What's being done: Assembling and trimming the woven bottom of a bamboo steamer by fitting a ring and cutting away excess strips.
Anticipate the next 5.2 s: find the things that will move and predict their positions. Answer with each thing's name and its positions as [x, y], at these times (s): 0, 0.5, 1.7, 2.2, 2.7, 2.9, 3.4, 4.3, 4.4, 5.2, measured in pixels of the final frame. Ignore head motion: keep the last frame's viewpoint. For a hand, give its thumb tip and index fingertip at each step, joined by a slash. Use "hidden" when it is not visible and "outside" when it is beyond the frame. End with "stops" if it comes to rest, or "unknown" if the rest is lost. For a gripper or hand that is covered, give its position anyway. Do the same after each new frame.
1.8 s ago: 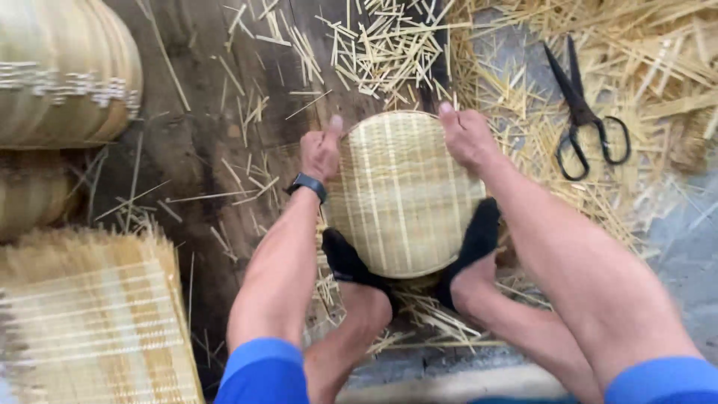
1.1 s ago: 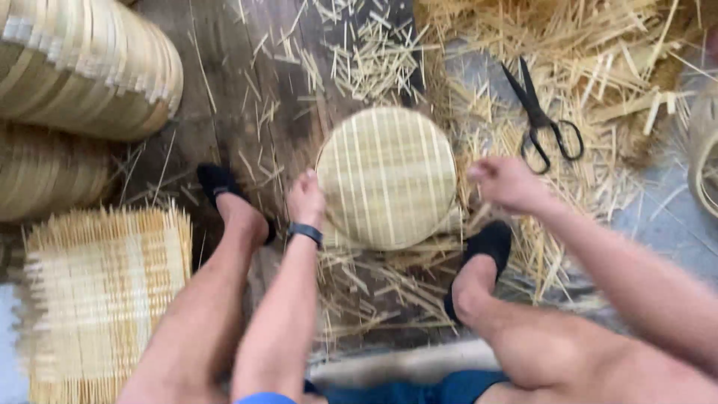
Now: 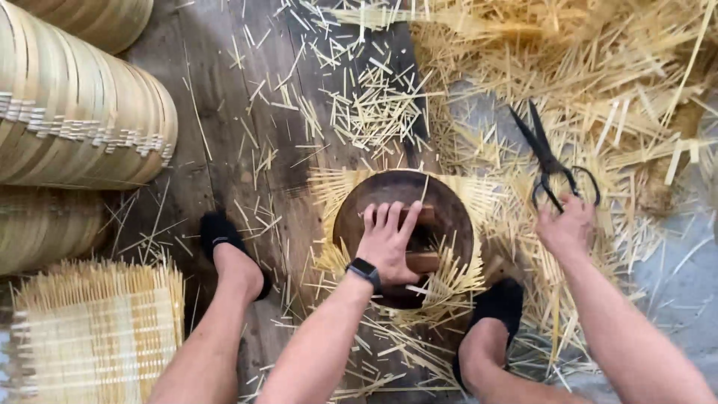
round woven bamboo steamer bottom: [402, 238] [396, 231] [393, 226] [396, 234] [397, 235] [400, 230] [392, 228] stops
dark round wooden mold with handles: [403, 238] [395, 232] [393, 224] [396, 234] [398, 235] [400, 231] [393, 228] stops
large black scissors: [550, 164] [544, 177] [488, 187] [473, 185] [466, 179] [476, 181] [484, 184] [471, 185] [477, 189] [471, 184]
left hand: [417, 276]/[414, 197] [402, 272]/[411, 203] [433, 253]/[393, 195] [421, 267]/[408, 199] [415, 261]/[420, 211] [405, 264]/[422, 221] [394, 269]/[416, 243] [430, 227]/[368, 206] [435, 238]/[376, 204] [417, 266]/[391, 206]
right hand: [542, 203]/[562, 194] [541, 223]/[555, 214] [502, 198]/[527, 199] [487, 196]/[514, 183] [475, 193]/[503, 178] [509, 191]/[518, 190] [507, 186]/[523, 193] [479, 193]/[491, 184] [474, 190]/[485, 183] [509, 184]/[515, 193]

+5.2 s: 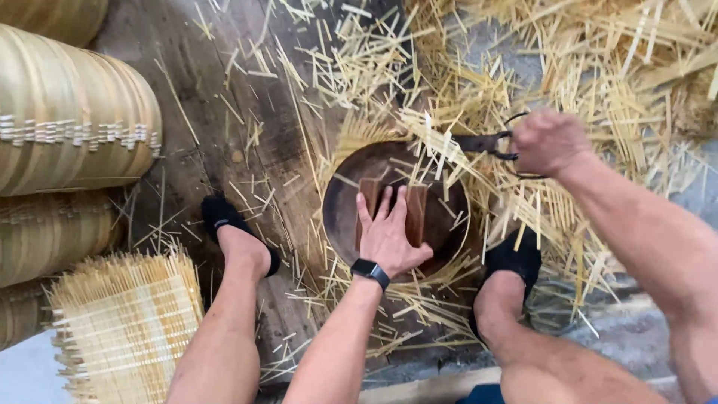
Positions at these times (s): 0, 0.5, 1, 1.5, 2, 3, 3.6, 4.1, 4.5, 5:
round woven bamboo steamer bottom: [395, 210] [398, 209] [398, 212] [401, 216] [400, 216] [409, 234] [419, 229] [413, 233] [412, 235] [411, 215]
dark round wooden mold with handles: [395, 210] [402, 207] [403, 211] [408, 215] [408, 214] [422, 233] stops
large black scissors: [485, 143] [488, 142] [488, 150] [490, 153] [490, 152] [583, 125] stops
left hand: [428, 243]/[393, 183] [415, 247]/[410, 194] [406, 248]/[421, 207] [400, 255]/[423, 222] [389, 251]/[416, 234] [423, 89]/[439, 92] [420, 157]/[408, 158] [351, 187]/[341, 192] [343, 203]/[337, 203] [341, 224]/[339, 228]
right hand: [529, 137]/[537, 146] [518, 137]/[532, 142] [505, 153]/[526, 149] [515, 164]/[522, 147] [490, 165]/[515, 147] [557, 147]/[525, 164] [470, 202]/[473, 198] [478, 214]/[490, 204] [477, 218]/[484, 207] [477, 192]/[482, 190]

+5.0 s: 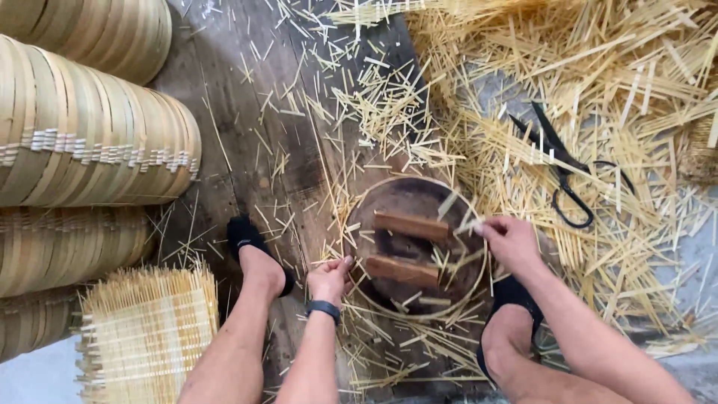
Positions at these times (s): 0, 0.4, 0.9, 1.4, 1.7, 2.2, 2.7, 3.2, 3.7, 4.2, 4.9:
round woven bamboo steamer bottom: [415, 248] [411, 244] [409, 235] [389, 226] [394, 179] [355, 220] [304, 104] [264, 39] stops
dark round wooden mold with handles: [413, 246] [413, 246] [413, 246] [396, 224] [408, 204] [480, 251] [500, 242] [400, 219] [373, 228] stops
square woven bamboo mat: [148, 340] [148, 340] [148, 340] [148, 340] [148, 340] [148, 340] [148, 340] [144, 378] [148, 362] [172, 349] [181, 341]
left hand: [349, 257]/[347, 261] [380, 305]/[370, 306] [415, 299]/[411, 301] [384, 278]/[365, 262] [361, 240]/[351, 212] [283, 252]/[298, 240] [319, 183]/[316, 184] [244, 342]/[184, 327] [188, 360]/[189, 356] [266, 333]/[218, 329] [268, 321]/[225, 322]
right hand: [479, 231]/[484, 230] [475, 247]/[482, 245] [473, 241]/[481, 239] [382, 257]/[390, 211] [392, 238]/[405, 202] [511, 259]/[503, 226] [546, 259]/[543, 244] [491, 211]/[465, 209] [458, 265]/[454, 274] [476, 264]/[476, 272] [487, 260]/[486, 266]

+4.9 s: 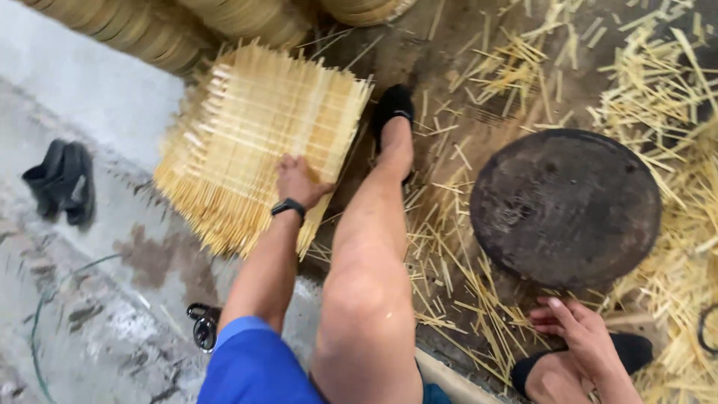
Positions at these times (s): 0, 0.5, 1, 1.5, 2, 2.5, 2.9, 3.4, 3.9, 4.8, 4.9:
square woven bamboo mat: [269, 140] [274, 140] [265, 143] [247, 103] [562, 215] [569, 208] [583, 224] [535, 205] stops
left hand: [333, 187]/[298, 156] [339, 179]/[307, 151] [338, 181]/[306, 151] [252, 136]/[252, 126] [489, 278]/[522, 267] [470, 180]/[464, 171] [464, 185]/[464, 177] [426, 158]/[403, 122] [397, 136]/[406, 130] [644, 162]/[650, 187] [551, 111]/[575, 145]
right hand: [557, 301]/[542, 302] [571, 299]/[558, 307] [565, 299]/[553, 303] [573, 295]/[559, 296] [672, 268]/[650, 253] [627, 259]/[637, 260] [624, 268]/[640, 274] outside outside unknown

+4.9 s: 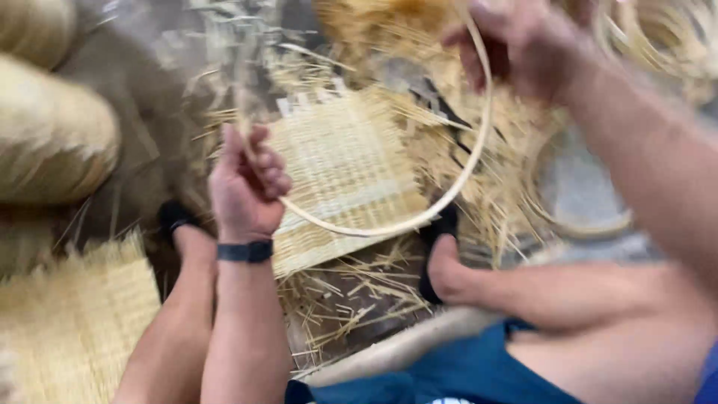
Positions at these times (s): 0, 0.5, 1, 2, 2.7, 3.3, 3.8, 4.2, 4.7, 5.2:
square woven bamboo mat: [337, 177] [337, 177] [337, 177] [337, 177] [337, 177] [323, 177] [332, 177] [329, 178] [342, 205] [333, 213]
thin bamboo ring: [365, 101] [314, 123] [318, 121] [319, 168] [326, 172] [328, 177] [338, 176] [335, 184] [342, 204] [335, 213]
left hand: [222, 132]/[259, 137] [209, 155]/[226, 175] [220, 179]/[240, 195] [262, 205]/[254, 207] [267, 205]/[259, 206] [290, 140]/[282, 129] [294, 123]/[293, 127] [298, 123]/[298, 119] [310, 144]/[306, 159] [297, 148]/[297, 160]
right hand: [474, 11]/[452, 47] [412, 78]/[411, 118] [425, 87]/[410, 121] [383, 150]/[387, 144] [384, 151]/[391, 144] [330, 252]/[318, 206] [329, 251]/[314, 215] [323, 209]/[316, 189] [340, 137]/[336, 139] [331, 132]/[328, 136]

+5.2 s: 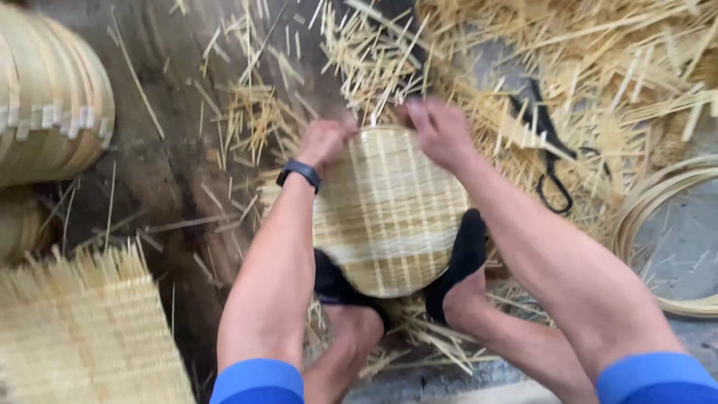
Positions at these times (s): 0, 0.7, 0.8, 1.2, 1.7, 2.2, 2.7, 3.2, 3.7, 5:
dark round wooden mold with handles: hidden hidden hidden hidden hidden [424, 202] [410, 199] [402, 193] [382, 197] [405, 202]
large black scissors: [546, 140] [546, 140] [546, 140] [546, 140] [546, 140] [546, 140] [636, 140] [680, 149] [589, 265] [625, 201]
square woven bamboo mat: [384, 209] [386, 184] [376, 178] [364, 140] [391, 178] [422, 205] [403, 198] [396, 193] [375, 197] [401, 198]
thin bamboo ring: [386, 211] [387, 184] [377, 178] [364, 139] [390, 174] hidden hidden hidden hidden hidden
left hand: [350, 117]/[348, 131] [296, 141]/[307, 162] [275, 146]/[288, 157] [273, 158]/[274, 164] [263, 207]/[286, 190] [342, 201]/[316, 175] [428, 256]/[428, 166] [426, 238]/[405, 175] [424, 184]/[356, 166] [454, 221]/[413, 164]
right hand: [402, 111]/[395, 111] [363, 91]/[366, 78] [424, 69]/[427, 55] [523, 161]/[523, 142] [510, 158]/[499, 165] [540, 172]/[523, 172] [555, 188]/[591, 164] [582, 185]/[585, 166] [509, 193]/[491, 208] [529, 193]/[541, 184]

